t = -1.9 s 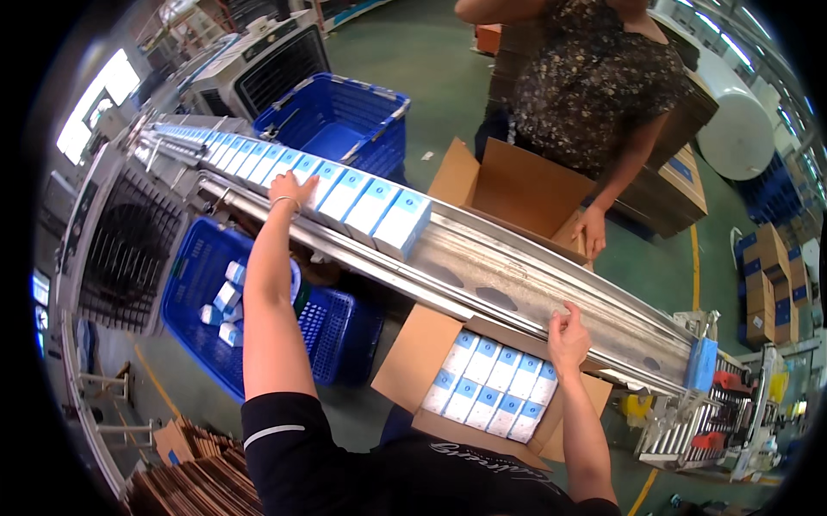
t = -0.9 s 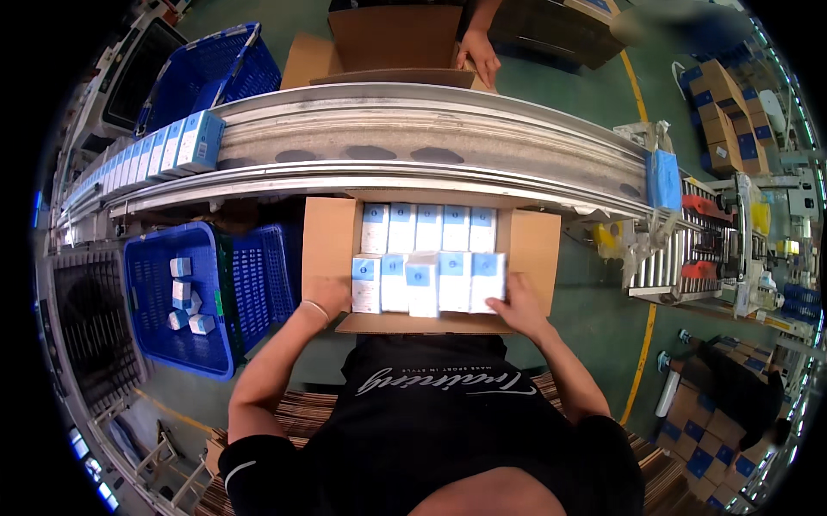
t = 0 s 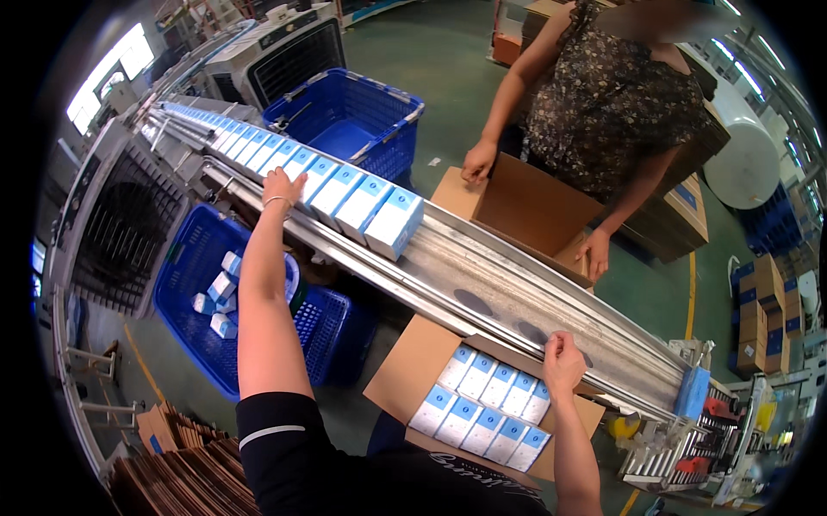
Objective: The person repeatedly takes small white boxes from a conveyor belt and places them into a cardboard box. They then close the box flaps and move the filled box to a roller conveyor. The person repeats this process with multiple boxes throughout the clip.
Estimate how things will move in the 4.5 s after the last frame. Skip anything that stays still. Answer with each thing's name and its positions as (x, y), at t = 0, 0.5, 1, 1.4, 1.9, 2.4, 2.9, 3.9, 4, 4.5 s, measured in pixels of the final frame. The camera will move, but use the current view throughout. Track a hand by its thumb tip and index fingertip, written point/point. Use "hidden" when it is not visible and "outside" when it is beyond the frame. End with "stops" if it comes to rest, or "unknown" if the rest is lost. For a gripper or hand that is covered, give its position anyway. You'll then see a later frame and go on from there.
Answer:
brown cardboard box: (485, 402) (485, 402) (485, 402) (488, 410) (485, 410) (489, 405) (519, 438) (680, 442) (685, 440) (711, 427)
row of five white and blue boxes: (340, 192) (515, 275) (519, 403) (515, 396) (515, 396) hidden hidden hidden hidden hidden
left hand: (306, 172)/(281, 172) (477, 262)/(438, 234) (463, 401)/(448, 370) (442, 345)/(429, 330) (454, 418)/(474, 404) (467, 386)/(472, 384) (476, 376)/(486, 383) (655, 436)/(650, 439) (669, 437)/(661, 435) (698, 423)/(691, 420)
right hand: (554, 338)/(555, 338) (549, 298)/(566, 297) (539, 433)/(569, 418) (545, 414)/(568, 404) (494, 441)/(520, 412) (545, 420)/(559, 415) (587, 465)/(576, 468) (691, 440)/(701, 434) (694, 437)/(703, 431) (710, 430)/(720, 424)

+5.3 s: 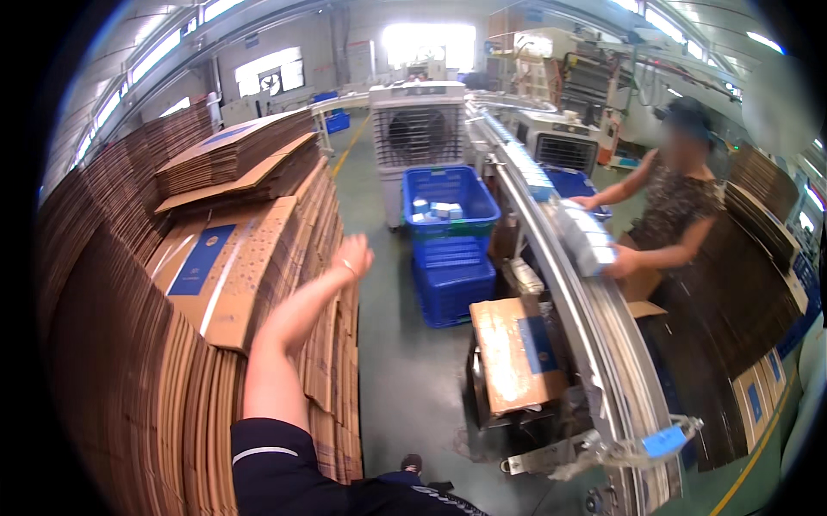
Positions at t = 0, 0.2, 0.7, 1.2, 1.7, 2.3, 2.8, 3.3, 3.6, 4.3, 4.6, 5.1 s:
brown cardboard box: (233, 139) (233, 139) (268, 125) (468, 90) (535, 242) (540, 270) (525, 279) (525, 290) (499, 280) (523, 302) (517, 323) (510, 337)
left hand: (370, 256)/(360, 240) (271, 154)/(261, 136) (251, 152)/(246, 147) (462, 109)/(457, 91) (521, 219)/(535, 202) (509, 248)/(504, 244) (546, 268)/(562, 251) (530, 275)/(544, 266) (497, 233)/(493, 234) (524, 274)/(526, 277) (502, 273)/(498, 276) (509, 307)/(517, 304)
right hand: outside (507, 497)/(506, 507) (508, 458)/(511, 464) (506, 260)/(518, 247) (540, 291)/(552, 295) (574, 316)/(574, 333) (512, 303)/(527, 317) (552, 333)/(575, 344) (508, 341)/(511, 356) (498, 282)/(517, 292) (544, 402)/(551, 411) (529, 384)/(545, 389)

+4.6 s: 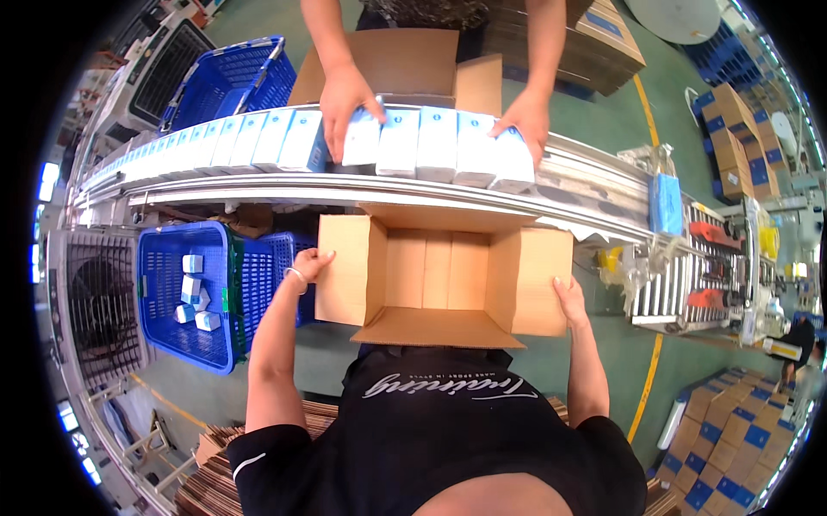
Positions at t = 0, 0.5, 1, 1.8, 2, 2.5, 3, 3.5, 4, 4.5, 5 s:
row of five white and blue boxes: (252, 142) (252, 142) (252, 142) (445, 150) (459, 151) (485, 240) (450, 294) (436, 298) (437, 299) (431, 289) (431, 289)
left hand: (334, 255)/(330, 256) (384, 254)/(376, 237) (355, 226)/(340, 220) (401, 146)/(352, 127) (402, 153)/(348, 120) (399, 274)/(323, 252) (392, 290)/(368, 264) (399, 291)/(396, 294) (402, 291)/(407, 276) (383, 266)/(366, 250) (382, 256)/(373, 242)
right hand: (554, 278)/(555, 265) (508, 271)/(519, 253) (519, 271)/(529, 252) (491, 150)/(527, 153) (518, 165)/(554, 147) (542, 283)/(604, 250) (503, 302)/(536, 278) (483, 298)/(486, 299) (479, 295)/(480, 288) (492, 277)/(491, 269) (491, 270)/(493, 266)

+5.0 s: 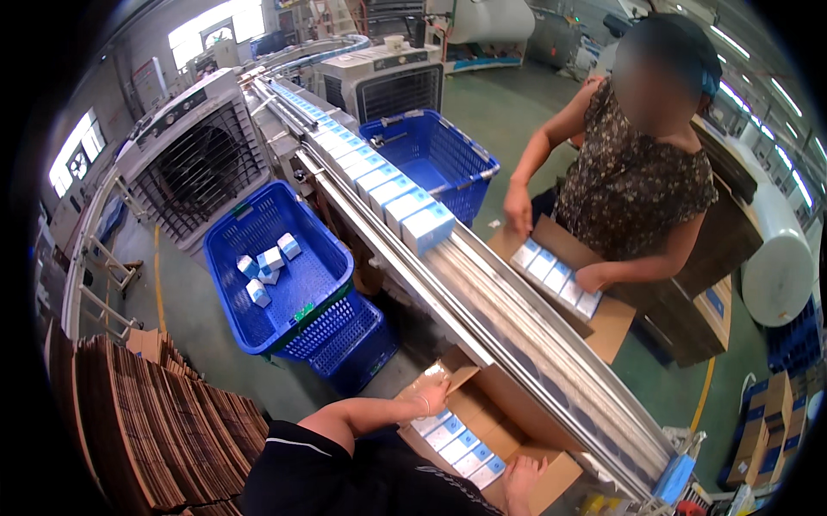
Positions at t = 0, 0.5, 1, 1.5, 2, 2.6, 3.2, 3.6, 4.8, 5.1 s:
row of five white and blue boxes: hidden (351, 160) (351, 160) (351, 160) (351, 160) (351, 160) (425, 222) (533, 319) (483, 423) (490, 421)
left hand: (446, 398)/(448, 382) (451, 394)/(448, 382) (448, 392)/(442, 382) (447, 393)/(442, 381) (446, 393)/(440, 379) (447, 388)/(442, 376) (404, 200)/(382, 192) (499, 299)/(476, 271) (446, 422)/(452, 409) (430, 237)/(420, 229)
right hand: (515, 464)/(518, 462) (521, 462)/(530, 458) (509, 463)/(513, 462) (508, 462)/(511, 464) (504, 463)/(508, 466) (557, 382)/(559, 380) (547, 384)/(548, 387) (561, 355)/(576, 364) (487, 462)/(505, 443) (533, 390)/(534, 386)

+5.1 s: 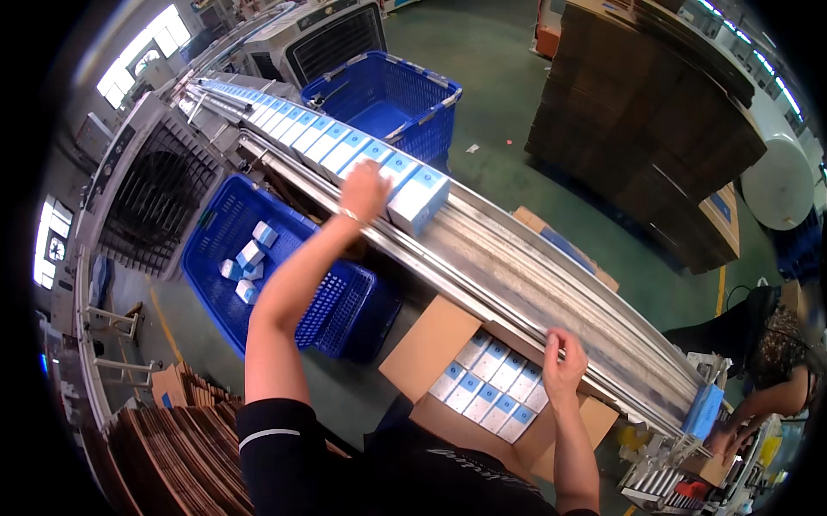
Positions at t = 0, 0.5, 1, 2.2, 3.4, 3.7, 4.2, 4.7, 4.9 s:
row of five white and blue boxes: (362, 157) (459, 219) (553, 386) (487, 411) stops
row of five white and blue boxes: hidden (316, 131) (316, 131) (316, 131) (461, 223) (567, 290) (515, 381) stops
left hand: (399, 187)/(386, 180) (432, 188)/(400, 169) (505, 356)/(483, 314) (452, 223)/(432, 194) (443, 197)/(409, 170) (535, 276)/(502, 241) (480, 371)/(467, 331) (480, 382)/(487, 359) (451, 253)/(442, 247)
right hand: (548, 342)/(548, 337) (553, 306)/(566, 300) (593, 417)/(627, 404) (503, 407)/(513, 387) (573, 315)/(581, 314) (607, 318)/(624, 316) (541, 414)/(577, 406) (515, 407)/(539, 384) (545, 370)/(549, 355)

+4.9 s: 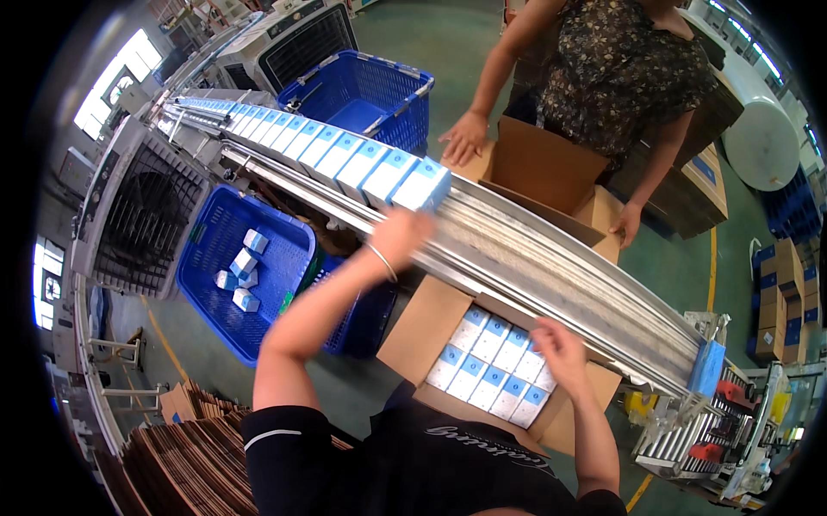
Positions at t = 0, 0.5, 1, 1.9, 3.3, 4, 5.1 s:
brown cardboard box: (494, 368) (494, 368) (494, 368) (494, 368) (494, 368) (494, 368) (543, 394)
row of five white and blue boxes: (362, 165) (408, 187) (581, 293) (490, 398) (528, 413) stops
row of five white and blue boxes: (262, 126) (262, 126) (262, 126) (262, 126) (594, 301) (522, 354) (544, 363)
left hand: (431, 235)/(423, 230) (377, 168)/(343, 156) (497, 288)/(460, 231) (471, 376)/(471, 350) (504, 296)/(465, 236) (472, 328)/(456, 316) (502, 329)/(539, 298)
right hand: (540, 338)/(542, 323) (555, 292)/(565, 285) (593, 344)/(644, 326) (529, 395)/(542, 388) (602, 346)/(647, 333) (564, 377)/(568, 376) (561, 428)/(583, 421)

